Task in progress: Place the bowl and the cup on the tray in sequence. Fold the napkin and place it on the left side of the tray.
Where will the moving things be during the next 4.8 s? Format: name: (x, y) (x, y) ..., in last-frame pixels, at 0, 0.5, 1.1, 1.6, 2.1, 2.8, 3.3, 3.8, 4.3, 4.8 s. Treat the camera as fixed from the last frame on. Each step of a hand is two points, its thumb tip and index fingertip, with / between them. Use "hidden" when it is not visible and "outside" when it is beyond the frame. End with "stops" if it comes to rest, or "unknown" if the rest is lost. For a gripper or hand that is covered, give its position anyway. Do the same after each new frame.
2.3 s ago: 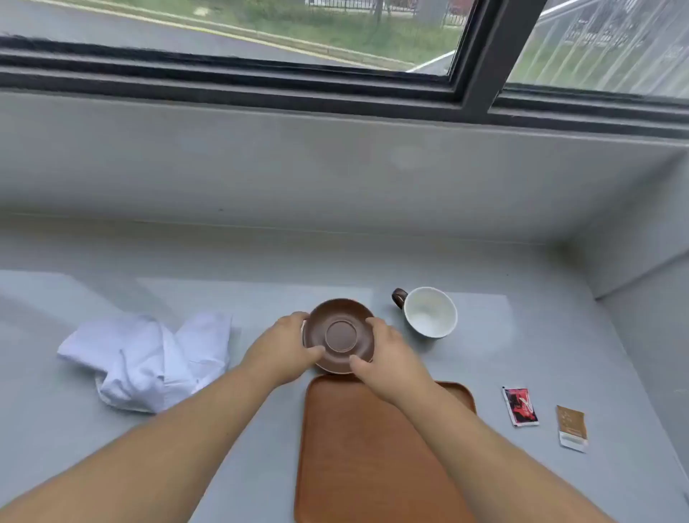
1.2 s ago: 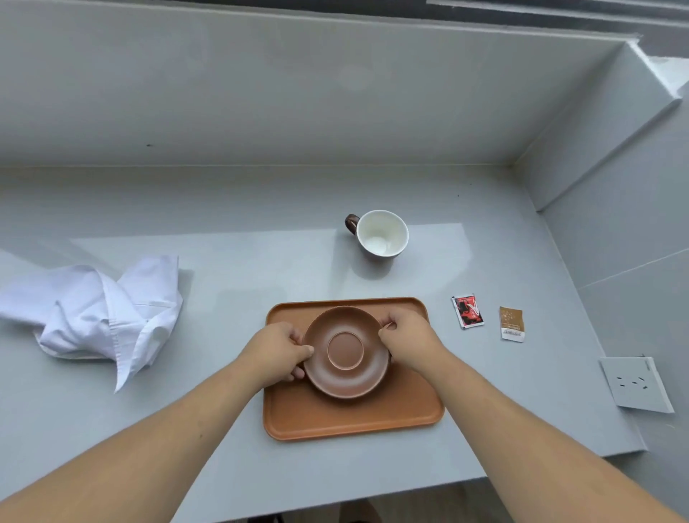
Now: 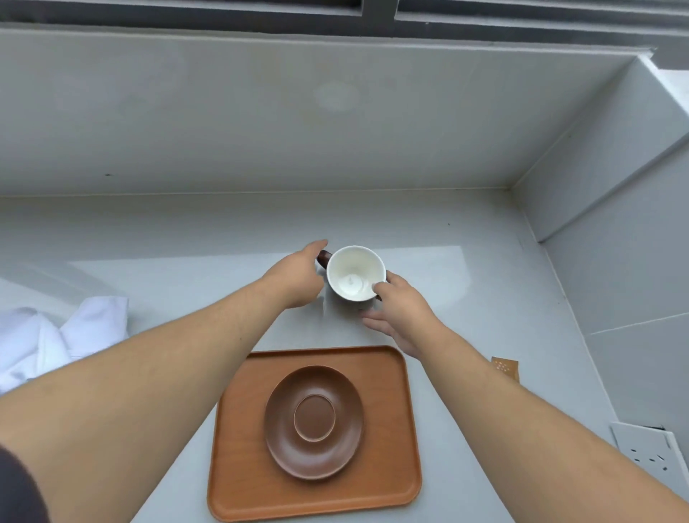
brown cup with white interior: (355, 274) (335, 295) (310, 396) (310, 422) (314, 422) (307, 415) stops
white cloth napkin: (54, 338) (54, 338) (54, 338) (54, 338) (54, 338) (54, 338) (64, 346) (36, 370) outside outside
left hand: (314, 274)/(322, 238) (297, 298)/(304, 282) (266, 408)/(254, 411) (268, 440)/(253, 440) (272, 441)/(263, 437) (114, 394)/(96, 378) outside outside outside outside
right hand: (380, 291)/(379, 273) (364, 306)/(358, 289) (340, 396)/(334, 381) (341, 421)/(337, 405) (343, 419)/(340, 407) (175, 375)/(183, 355) (4, 416)/(66, 376) outside outside outside

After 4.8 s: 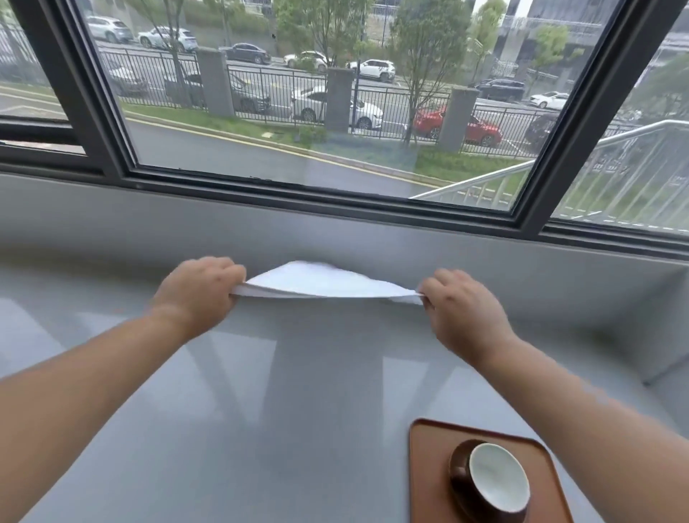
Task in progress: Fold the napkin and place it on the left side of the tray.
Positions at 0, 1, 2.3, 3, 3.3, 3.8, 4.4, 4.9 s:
white cloth napkin: (325, 283) (295, 402) (307, 383) (299, 423) (302, 415) (304, 411) (306, 409) (306, 406)
left hand: (225, 291)/(226, 290) (198, 401)/(195, 408) (249, 391)/(243, 379) (191, 467)/(194, 456) (204, 475)/(202, 451) (212, 405)/(201, 414) (225, 382)/(208, 390) (220, 407)/(219, 407)
right hand: (435, 297)/(434, 302) (390, 407)/(389, 417) (366, 388)/(369, 382) (389, 463)/(386, 462) (388, 455)/(390, 453) (395, 430)/(393, 429) (395, 393)/(396, 397) (381, 433)/(382, 428)

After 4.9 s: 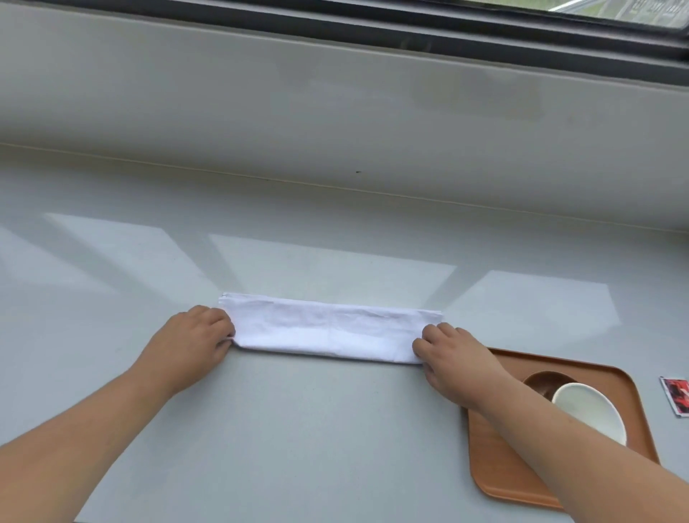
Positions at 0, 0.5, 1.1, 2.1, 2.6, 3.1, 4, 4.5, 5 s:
white cloth napkin: (331, 329) (324, 330) (327, 328) (362, 354) (337, 350) (333, 351) (471, 450) (510, 415) (493, 422)
left hand: (223, 342)/(221, 340) (218, 319)/(213, 329) (238, 318)/(205, 329) (347, 325)/(358, 305) (377, 380)/(400, 362) (307, 397)/(308, 360) (501, 446)/(492, 446) (503, 464)/(501, 476) (489, 465)/(478, 498)
right hand: (431, 367)/(430, 360) (434, 331)/(435, 331) (418, 320)/(437, 318) (376, 362)/(371, 360) (388, 341)/(377, 358) (365, 322)/(376, 347) (511, 375)/(492, 356) (520, 347)/(503, 341) (492, 351)/(495, 348)

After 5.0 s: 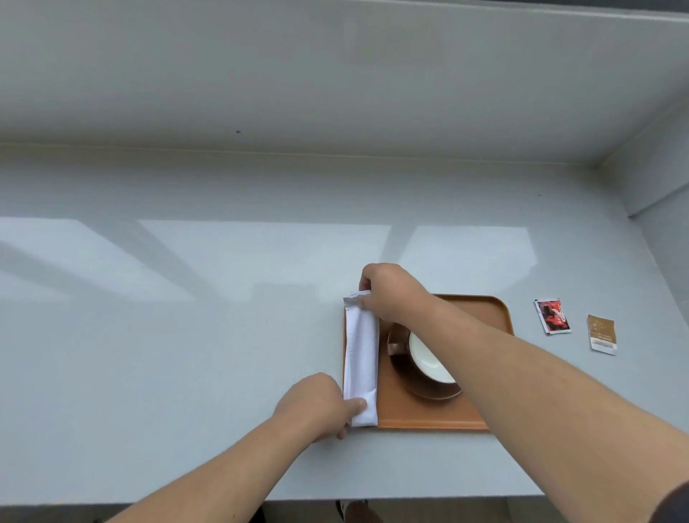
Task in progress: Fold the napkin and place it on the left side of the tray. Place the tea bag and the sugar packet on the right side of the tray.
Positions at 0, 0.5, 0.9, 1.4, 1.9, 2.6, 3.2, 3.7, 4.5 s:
white cloth napkin: (362, 359) (364, 360) (362, 365) (360, 330) (364, 362) (363, 366) (365, 365) (366, 365) (397, 391)
left hand: (355, 399)/(341, 429) (363, 397)/(329, 415) (364, 409)/(323, 419) (360, 410)/(331, 419) (365, 411)/(332, 418) (377, 420)/(333, 419) (379, 393)/(332, 407) (377, 388)/(328, 388) (406, 301)/(396, 310)
right hand: (366, 294)/(368, 291) (352, 296)/(377, 287) (359, 323)/(369, 325) (355, 377)/(360, 378) (363, 299)/(364, 306) (363, 300)/(363, 307) (369, 304)/(368, 314) (369, 303)/(366, 314) (452, 282)/(434, 282)

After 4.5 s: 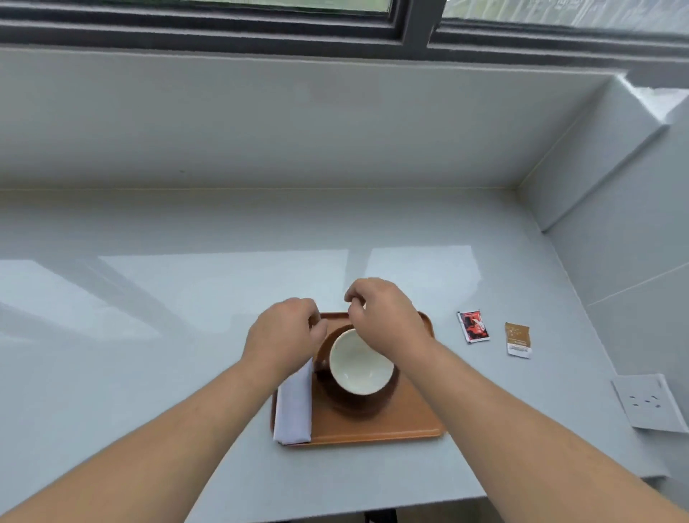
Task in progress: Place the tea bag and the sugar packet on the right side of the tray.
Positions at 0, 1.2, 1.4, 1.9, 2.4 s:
red tea bag packet: (473, 326) (457, 313) (414, 320) (395, 327) (396, 329)
brown and white sugar packet: (518, 340) (489, 308) (441, 311) (417, 328) (417, 328)
left hand: (322, 319)/(312, 329) (453, 305)/(445, 308) (417, 314)/(407, 311) (395, 323)/(381, 313) (398, 322)/(380, 307)
right hand: (361, 299)/(347, 300) (499, 312)/(490, 312) (451, 315)/(444, 313) (419, 325)/(427, 312) (416, 325)/(435, 314)

